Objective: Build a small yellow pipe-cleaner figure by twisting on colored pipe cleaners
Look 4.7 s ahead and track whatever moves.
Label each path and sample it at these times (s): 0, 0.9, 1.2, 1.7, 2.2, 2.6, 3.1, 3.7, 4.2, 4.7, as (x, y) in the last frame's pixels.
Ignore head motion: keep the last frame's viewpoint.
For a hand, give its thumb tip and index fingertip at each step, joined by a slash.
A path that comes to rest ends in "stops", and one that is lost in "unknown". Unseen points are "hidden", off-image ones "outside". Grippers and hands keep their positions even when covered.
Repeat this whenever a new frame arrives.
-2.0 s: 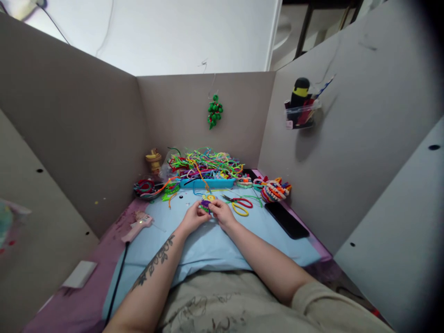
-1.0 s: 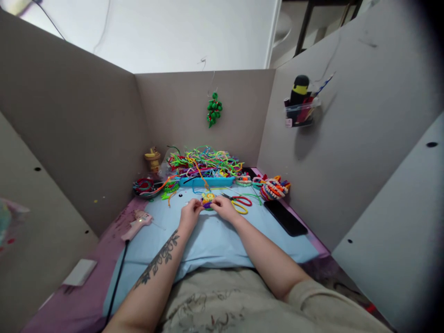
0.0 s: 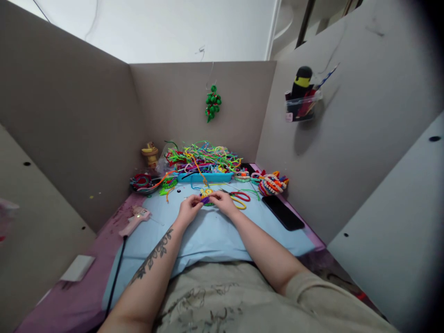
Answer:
right hand: (211, 198)/(209, 197) (211, 198)/(212, 202) (211, 197)/(211, 201) (210, 199)/(211, 202) (210, 199)/(210, 201) (206, 202)/(205, 200) (205, 206)/(205, 205) (207, 204)/(207, 206) (207, 209)/(209, 212) (206, 211)/(209, 214)

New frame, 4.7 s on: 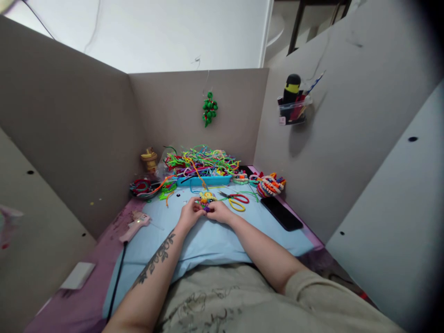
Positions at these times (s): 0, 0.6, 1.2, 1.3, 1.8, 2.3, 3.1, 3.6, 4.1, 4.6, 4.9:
left hand: (205, 212)/(202, 201) (205, 211)/(201, 205) (203, 208)/(202, 203) (203, 208)/(202, 200) (203, 209)/(203, 206) (202, 204)/(202, 205) (205, 209)/(204, 208) (202, 207)/(203, 207) (201, 207)/(203, 211) (202, 206)/(204, 210) (203, 207)/(204, 206)
right hand: (206, 215)/(209, 217) (206, 215)/(208, 217) (208, 204)/(208, 207) (209, 202)/(209, 206) (209, 200)/(210, 203) (208, 200)/(209, 203) (208, 201)/(207, 203) (207, 202)/(208, 206) (206, 204)/(203, 200) (206, 204)/(203, 205) (207, 204)/(204, 205)

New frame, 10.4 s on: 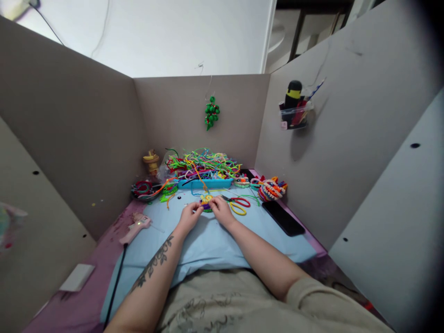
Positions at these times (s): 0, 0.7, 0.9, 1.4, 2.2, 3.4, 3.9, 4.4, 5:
purple pipe-cleaner piece: (206, 206) (206, 207) (205, 207) (204, 209) (204, 211) (206, 215) (205, 219) (203, 213) (202, 210)
pink hot glue gun: (137, 224) (137, 224) (137, 224) (137, 224) (137, 224) hidden (147, 206) (211, 194) (214, 194)
right hand: (211, 203)/(209, 205) (209, 203)/(208, 208) (209, 204)/(208, 209) (206, 209)/(205, 209) (206, 210)/(206, 211) (206, 209)/(207, 212) (204, 212)/(205, 216) (206, 207)/(205, 208) (204, 205)/(206, 208)

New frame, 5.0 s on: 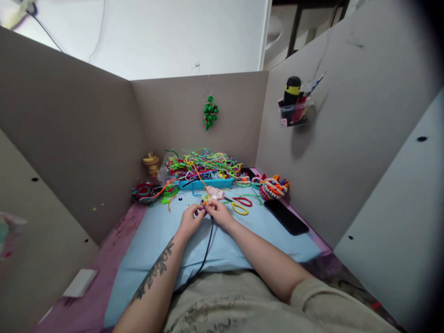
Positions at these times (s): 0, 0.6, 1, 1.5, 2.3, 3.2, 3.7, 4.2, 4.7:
right hand: (205, 206)/(207, 209) (208, 210)/(210, 211) (207, 215)/(206, 211) (205, 210)/(210, 205) (206, 209)/(206, 207) (209, 204)/(208, 202) (208, 208)/(207, 198) (208, 209)/(206, 201) (208, 209)/(207, 207)

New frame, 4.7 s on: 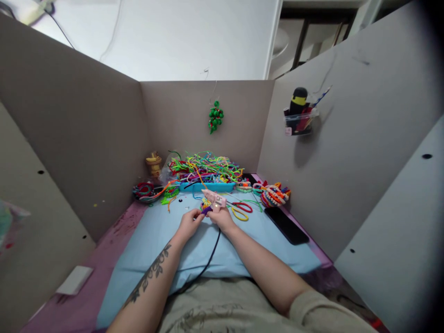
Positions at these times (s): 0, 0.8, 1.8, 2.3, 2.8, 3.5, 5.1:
purple pipe-cleaner piece: (206, 211) (205, 213) (204, 214) (203, 213) (203, 212) (193, 207) (203, 210)
left hand: (204, 215)/(203, 218) (204, 213)/(204, 215) (205, 213)/(204, 218) (205, 214)/(204, 218) (205, 213)/(203, 218) (197, 207)/(195, 212) (203, 212)/(202, 206)

